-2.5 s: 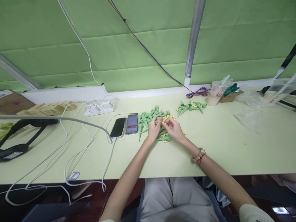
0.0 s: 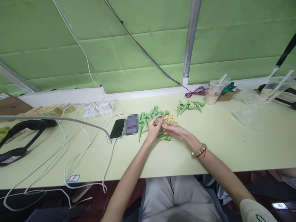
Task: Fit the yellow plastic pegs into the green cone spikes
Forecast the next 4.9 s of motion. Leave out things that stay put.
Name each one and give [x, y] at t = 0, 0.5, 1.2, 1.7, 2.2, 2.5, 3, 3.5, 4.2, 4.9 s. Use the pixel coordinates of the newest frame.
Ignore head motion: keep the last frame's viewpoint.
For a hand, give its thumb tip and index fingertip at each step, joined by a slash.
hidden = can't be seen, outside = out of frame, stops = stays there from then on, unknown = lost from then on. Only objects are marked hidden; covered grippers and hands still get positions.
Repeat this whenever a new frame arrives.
right hand: [161, 126]/[164, 127] [161, 122]/[162, 122] [160, 124]/[162, 122] [164, 125]/[164, 126] [161, 122]/[164, 125] [163, 125]/[165, 126] [160, 127]/[160, 129] [163, 120]/[160, 125] [162, 121]/[161, 124] [162, 125]/[163, 124]

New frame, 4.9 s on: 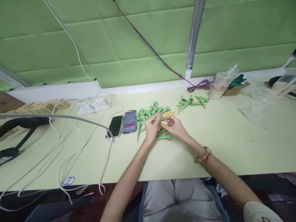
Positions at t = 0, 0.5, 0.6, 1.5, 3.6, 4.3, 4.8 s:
left hand: [162, 114]/[164, 115] [157, 113]/[159, 115] [152, 111]/[156, 114] [158, 118]/[156, 113] unknown
right hand: [163, 124]/[164, 123] [166, 124]/[165, 128] [169, 124]/[167, 130] [197, 109]/[201, 103] unknown

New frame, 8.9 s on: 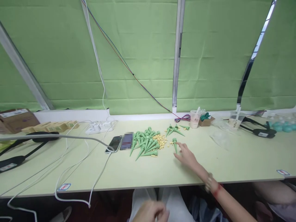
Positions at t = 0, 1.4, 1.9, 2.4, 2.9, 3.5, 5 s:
green cone spike: [175, 144] [164, 136] stops
yellow plastic peg: [171, 143] [166, 138] stops
left hand: [171, 204]/[164, 216] [164, 136]/[164, 137] stops
right hand: [176, 155]/[175, 147] [167, 135]/[166, 136] [166, 136]/[167, 139] [166, 136]/[168, 139] [167, 135]/[167, 138] [167, 134]/[166, 137] [166, 135]/[167, 140]

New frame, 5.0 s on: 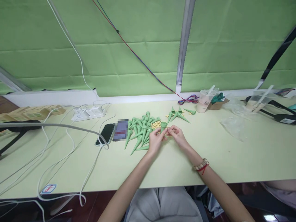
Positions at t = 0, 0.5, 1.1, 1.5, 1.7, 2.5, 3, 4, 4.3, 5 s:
right hand: [168, 128]/[169, 132] [167, 129]/[171, 132] [167, 130]/[168, 131] [167, 130]/[168, 132] [167, 129]/[166, 128] [166, 130]/[166, 129] [167, 129]/[165, 127] [166, 131]/[167, 130] [166, 129]/[166, 129] [166, 129]/[165, 126]

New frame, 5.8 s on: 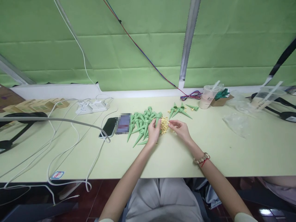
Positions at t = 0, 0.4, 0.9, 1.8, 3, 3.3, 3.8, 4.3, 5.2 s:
green cone spike: [158, 119] [159, 118] [158, 118] [159, 118] [163, 120] [165, 121] [167, 122] stops
left hand: [163, 119]/[162, 123] [163, 120]/[162, 125] [162, 119]/[163, 122] [163, 119]/[161, 125] [165, 121]/[166, 123] [166, 122]/[166, 127] [167, 122]/[167, 127] [166, 122]/[168, 127] [163, 123]/[166, 123]
right hand: [168, 125]/[168, 122] [168, 123]/[166, 122] [173, 123]/[174, 126] [170, 122]/[167, 123] [166, 126]/[166, 126] [165, 128]/[169, 129] [169, 126]/[172, 128] [169, 124]/[167, 126] [167, 128]/[165, 128]

